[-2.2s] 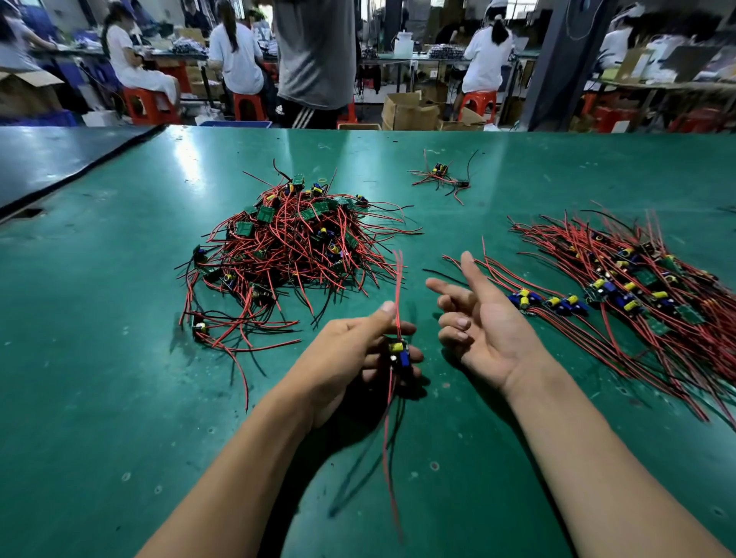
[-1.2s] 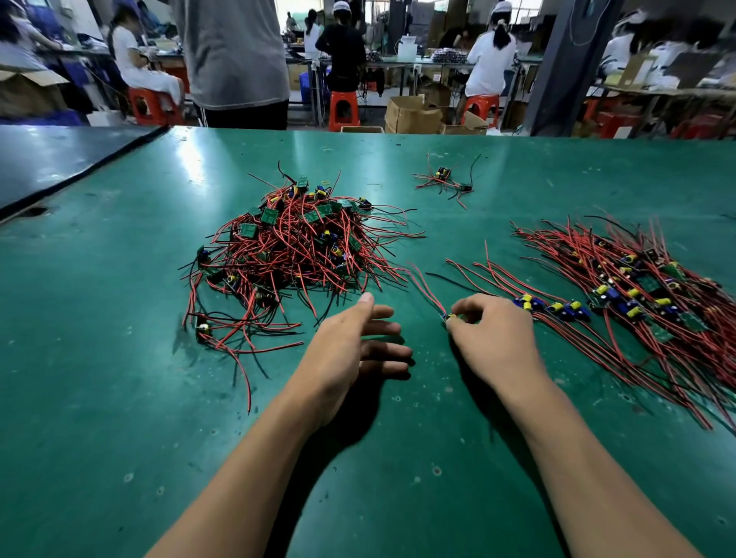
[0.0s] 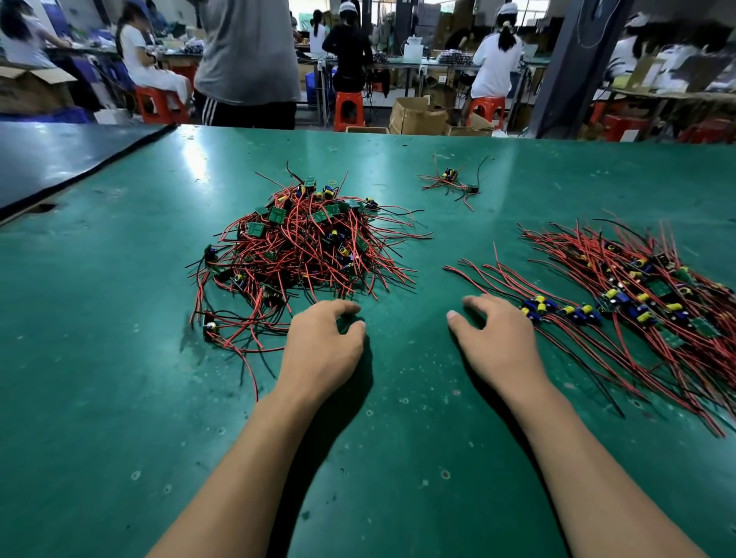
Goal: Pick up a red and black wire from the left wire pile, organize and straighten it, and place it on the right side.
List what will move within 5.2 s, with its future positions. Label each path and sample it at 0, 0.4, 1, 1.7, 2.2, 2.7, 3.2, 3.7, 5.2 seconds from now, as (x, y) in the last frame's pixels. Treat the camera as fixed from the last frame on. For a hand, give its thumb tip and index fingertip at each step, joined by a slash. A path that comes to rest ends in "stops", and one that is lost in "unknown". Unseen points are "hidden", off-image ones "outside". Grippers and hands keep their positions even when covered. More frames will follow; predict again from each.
small circuit board with red and black wires: (354, 280) (354, 280) (354, 274) (360, 276) (366, 309) (393, 322) (414, 301) (405, 336) (402, 330)
left hand: (357, 315)/(354, 298) (353, 312)/(341, 268) (352, 298)/(351, 266) (367, 281)/(353, 267) (379, 306)/(356, 318) (400, 332)/(395, 315) (362, 303)/(348, 299) (412, 317)/(409, 327) (414, 346)/(411, 320)
right hand: (449, 314)/(463, 304) (403, 331)/(406, 325) (407, 314)/(405, 318) (407, 313)/(406, 321) (407, 312)/(405, 321) (400, 309)/(390, 319) (416, 299)/(410, 297) (398, 318)/(393, 319) (400, 315)/(396, 314)

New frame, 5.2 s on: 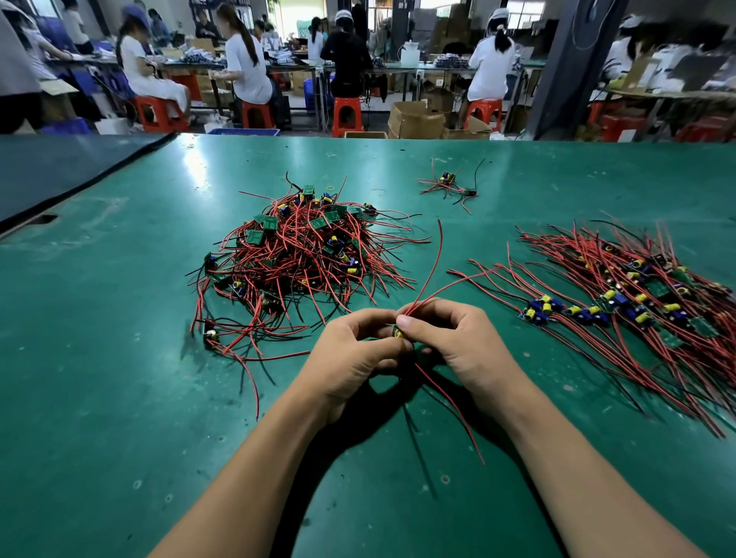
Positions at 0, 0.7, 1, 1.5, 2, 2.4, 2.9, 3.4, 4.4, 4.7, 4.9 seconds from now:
small circuit board with red and black wires: (400, 336) (400, 348) (395, 347) (396, 355) (398, 360) (388, 358) (384, 352) stops
left hand: (413, 351)/(409, 326) (402, 331)/(413, 333) (398, 333)/(412, 339) (405, 332)/(417, 340) (415, 340)/(422, 354) (405, 337)/(413, 350) (398, 332)/(410, 343) (406, 334)/(413, 346) stops
right hand: (398, 321)/(395, 320) (399, 319)/(390, 318) (405, 312)/(403, 309) (405, 315)/(400, 314) (439, 291)/(439, 301) (481, 274)/(474, 278) (413, 312)/(400, 302) (416, 295)/(423, 317) (451, 281)/(464, 301) (450, 288)/(464, 306) (452, 286)/(472, 315)

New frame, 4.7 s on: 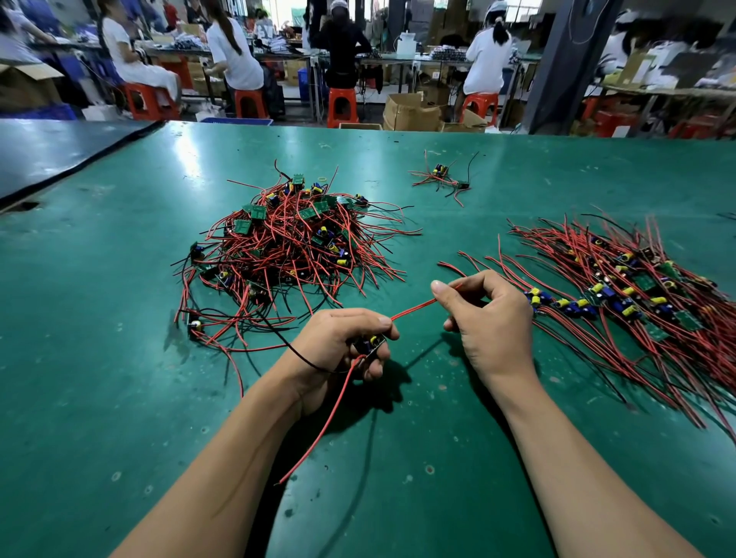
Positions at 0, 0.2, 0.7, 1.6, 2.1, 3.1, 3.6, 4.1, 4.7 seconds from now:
small circuit board with red and black wires: (368, 344) (370, 344) (359, 341) (368, 335) (363, 295) (404, 334) (398, 337) stops
left hand: (392, 326)/(398, 336) (394, 327)/(399, 337) (383, 324)/(391, 337) (379, 311)/(389, 321) (358, 283)/(359, 277) (403, 321)/(400, 322) (395, 332)/(407, 326) (393, 322)/(398, 324) (398, 322)/(406, 325)
right hand: (437, 279)/(451, 297) (440, 277)/(459, 307) (447, 275)/(446, 277) (448, 263)/(441, 276) (365, 329)/(372, 332) (388, 300)/(402, 316) (399, 297)/(395, 301) (385, 305)/(385, 312) (396, 302)/(394, 309)

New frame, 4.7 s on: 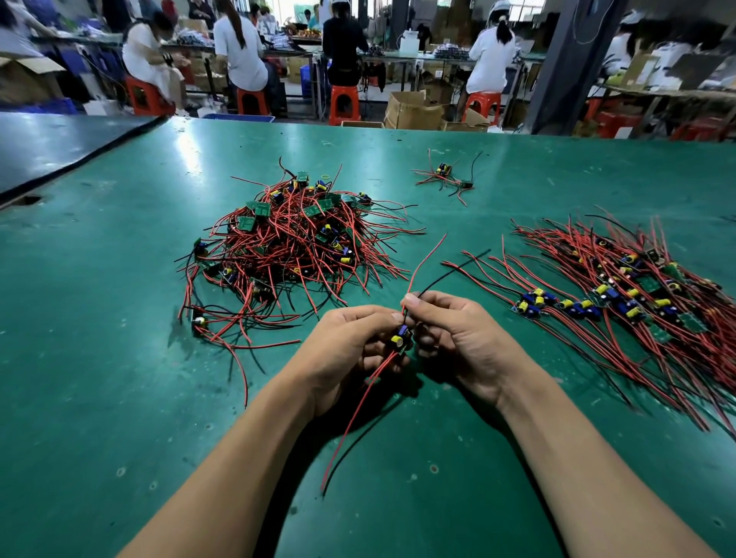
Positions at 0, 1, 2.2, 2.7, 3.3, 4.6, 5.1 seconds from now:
small circuit board with red and black wires: (400, 338) (402, 344) (411, 353) (399, 346) (405, 353) (472, 321) (493, 316)
left hand: (404, 321)/(412, 325) (408, 322)/(416, 336) (419, 337)/(427, 351) (407, 327)/(415, 341) (415, 335)/(424, 350) (379, 287)/(405, 311) (345, 317)/(338, 288)
right hand: (402, 302)/(400, 308) (405, 294)/(404, 307) (474, 268)/(478, 289) (455, 262)/(431, 289) (455, 272)/(441, 291) (448, 316)/(461, 283) (444, 314)/(471, 305)

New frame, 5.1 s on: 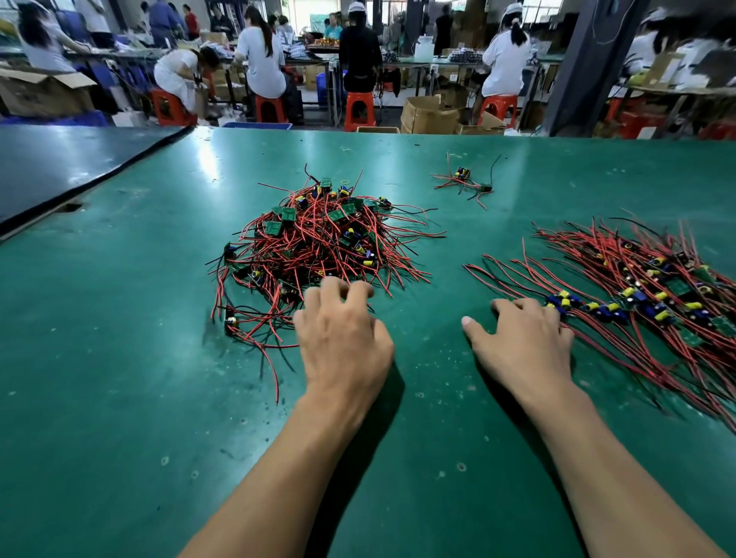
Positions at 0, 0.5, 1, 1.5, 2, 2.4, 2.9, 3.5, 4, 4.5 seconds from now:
small circuit board with red and black wires: (518, 317) (544, 312) stops
small circuit board with red and black wires: hidden hidden hidden (428, 330) (425, 306) (437, 293) (450, 333) (444, 339) (436, 352) (428, 354)
left hand: (370, 318)/(363, 289) (404, 331)/(407, 294) (417, 327)/(391, 308) (418, 336)/(435, 326) (354, 276)/(374, 292) (410, 281)/(419, 306) (450, 331)/(445, 317) (445, 341)/(441, 331) (442, 332)/(450, 331) (438, 333)/(446, 339)
right hand: (467, 316)/(493, 307) (413, 330)/(418, 319) (423, 334)/(418, 319) (428, 337)/(418, 297) (431, 306)/(428, 297) (449, 285)/(442, 289) (425, 294)/(413, 311) (446, 279)/(443, 305) (438, 292)/(432, 310) (429, 314)/(429, 311)

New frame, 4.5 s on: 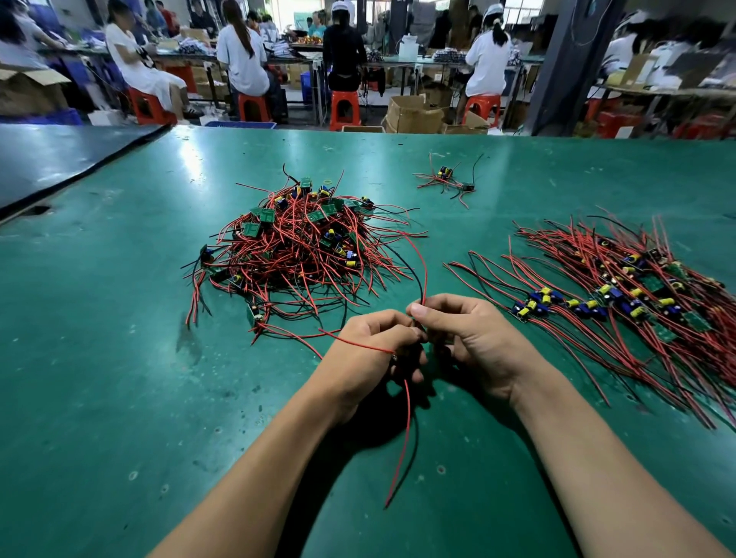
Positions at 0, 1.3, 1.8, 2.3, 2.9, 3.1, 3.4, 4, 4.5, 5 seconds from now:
small circuit board with red and black wires: (407, 356) (403, 364) (405, 359) (401, 356) (397, 361) (397, 363) (397, 364) (394, 336) (386, 300) (392, 298)
left hand: (417, 334)/(424, 340) (420, 340)/(429, 351) (418, 338)/(431, 346) (413, 334)/(423, 343) (420, 339)/(426, 353) (423, 342)/(429, 359) (424, 344)/(427, 359) (394, 303)/(407, 312) (385, 290)/(384, 280) (395, 302)/(386, 280)
right hand: (407, 316)/(408, 312) (459, 273)/(459, 282) (469, 268)/(463, 276) (442, 277)/(426, 289) (437, 284)/(439, 286) (449, 280)/(459, 283) (463, 270)/(469, 281) (445, 275)/(438, 287) (380, 311)/(390, 336) (412, 279)/(413, 312)

